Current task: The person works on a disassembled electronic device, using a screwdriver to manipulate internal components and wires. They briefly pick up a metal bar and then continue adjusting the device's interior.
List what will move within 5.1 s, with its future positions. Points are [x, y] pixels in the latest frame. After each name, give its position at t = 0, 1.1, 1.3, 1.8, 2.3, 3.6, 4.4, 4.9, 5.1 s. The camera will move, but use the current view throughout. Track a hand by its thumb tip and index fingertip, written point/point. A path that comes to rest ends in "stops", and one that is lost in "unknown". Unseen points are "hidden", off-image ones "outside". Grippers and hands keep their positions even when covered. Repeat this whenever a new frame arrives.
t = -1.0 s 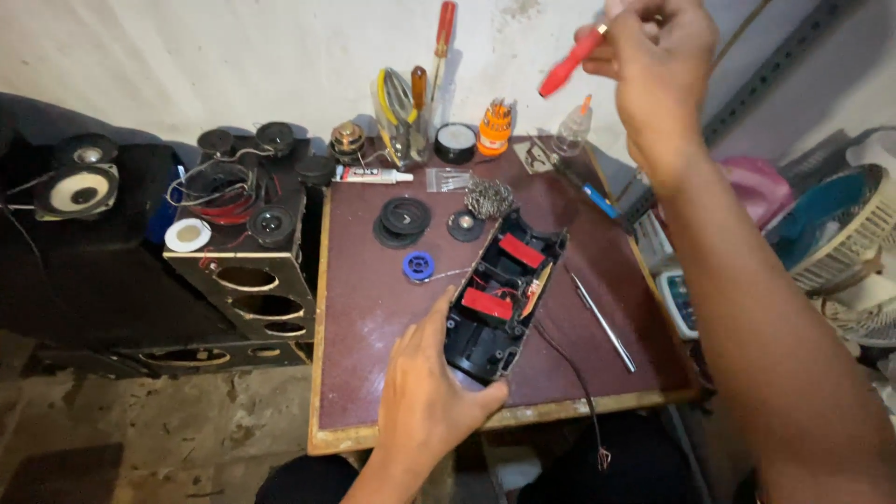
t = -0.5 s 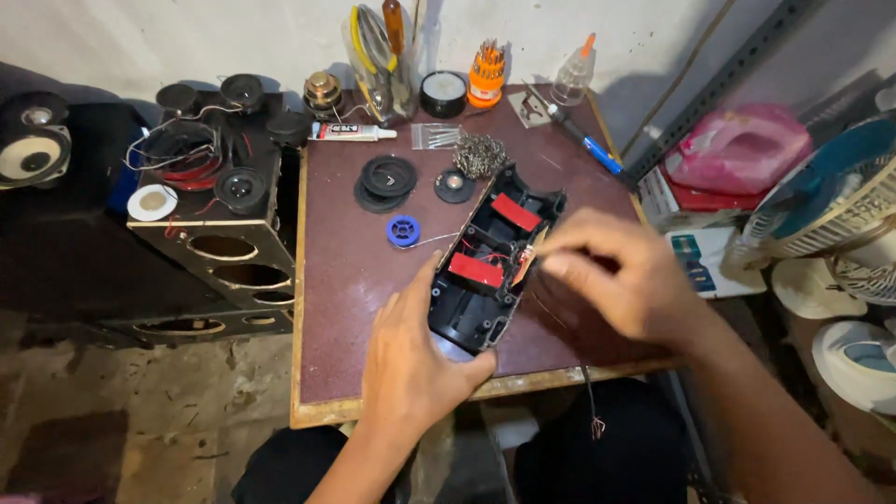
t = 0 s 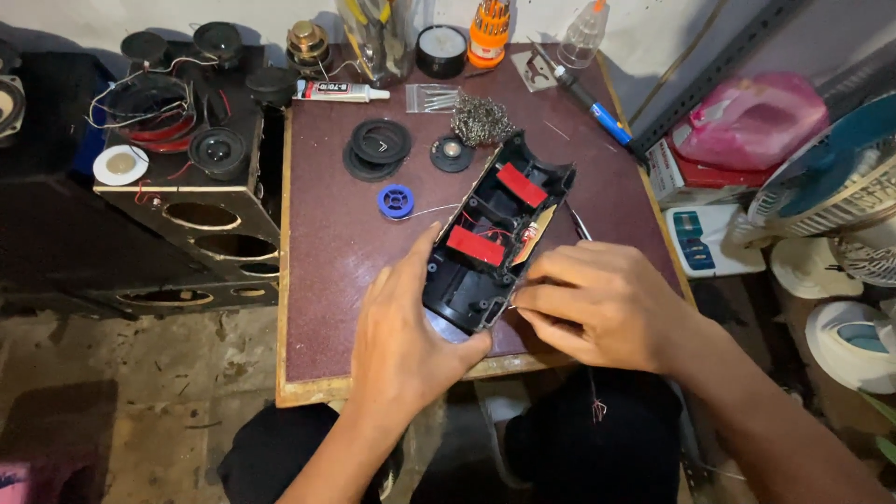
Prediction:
left hand: [481, 330]/[436, 224] [472, 342]/[449, 227] [471, 343]/[450, 226] [469, 341]/[452, 225] stops
right hand: [522, 309]/[521, 305] [508, 310]/[523, 317] [507, 310]/[521, 317] [504, 321]/[514, 322] [501, 322]/[501, 315] [518, 318]/[518, 318] [511, 326]/[519, 341] [517, 319]/[521, 323] [518, 318]/[522, 324]

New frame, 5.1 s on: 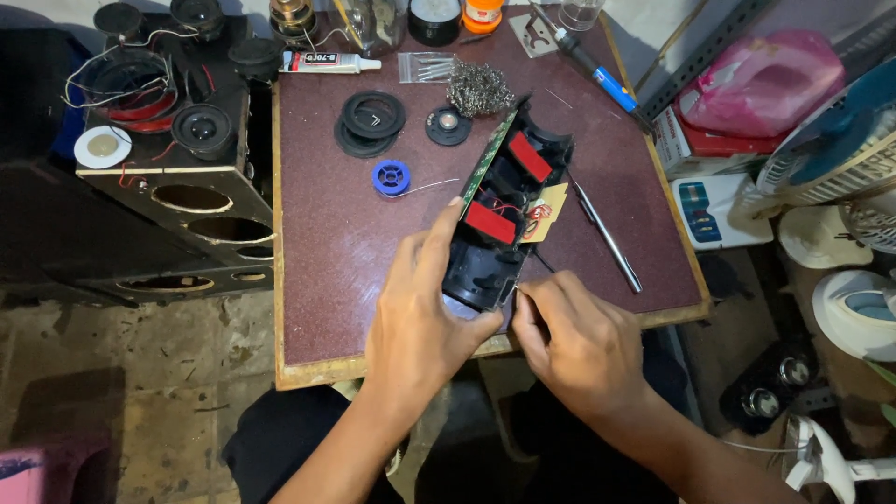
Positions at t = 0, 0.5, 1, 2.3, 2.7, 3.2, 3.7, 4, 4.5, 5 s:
open black speaker casing: [504, 209] [502, 210] [501, 208] [500, 207] [501, 207] [495, 201] [492, 198] [484, 200] [485, 189] [487, 191]
small red-handled screwdriver: [532, 300] hidden hidden hidden hidden [582, 291] [574, 271] [571, 264] stops
left hand: [492, 310]/[456, 199] [489, 311]/[455, 199] [501, 314]/[453, 200] [503, 312]/[450, 201] [501, 312]/[448, 201] [488, 304]/[432, 200] [489, 294]/[442, 210] [493, 289]/[489, 269] [469, 279]/[472, 275] [458, 280]/[467, 276]
right hand: [521, 294]/[526, 301] [509, 305]/[515, 315] [510, 309]/[514, 310] [512, 306]/[517, 313] [512, 308]/[530, 336] [561, 280]/[553, 264] [554, 262]/[556, 247] [554, 255]/[556, 239] [550, 252]/[551, 242] [567, 250]/[566, 252]

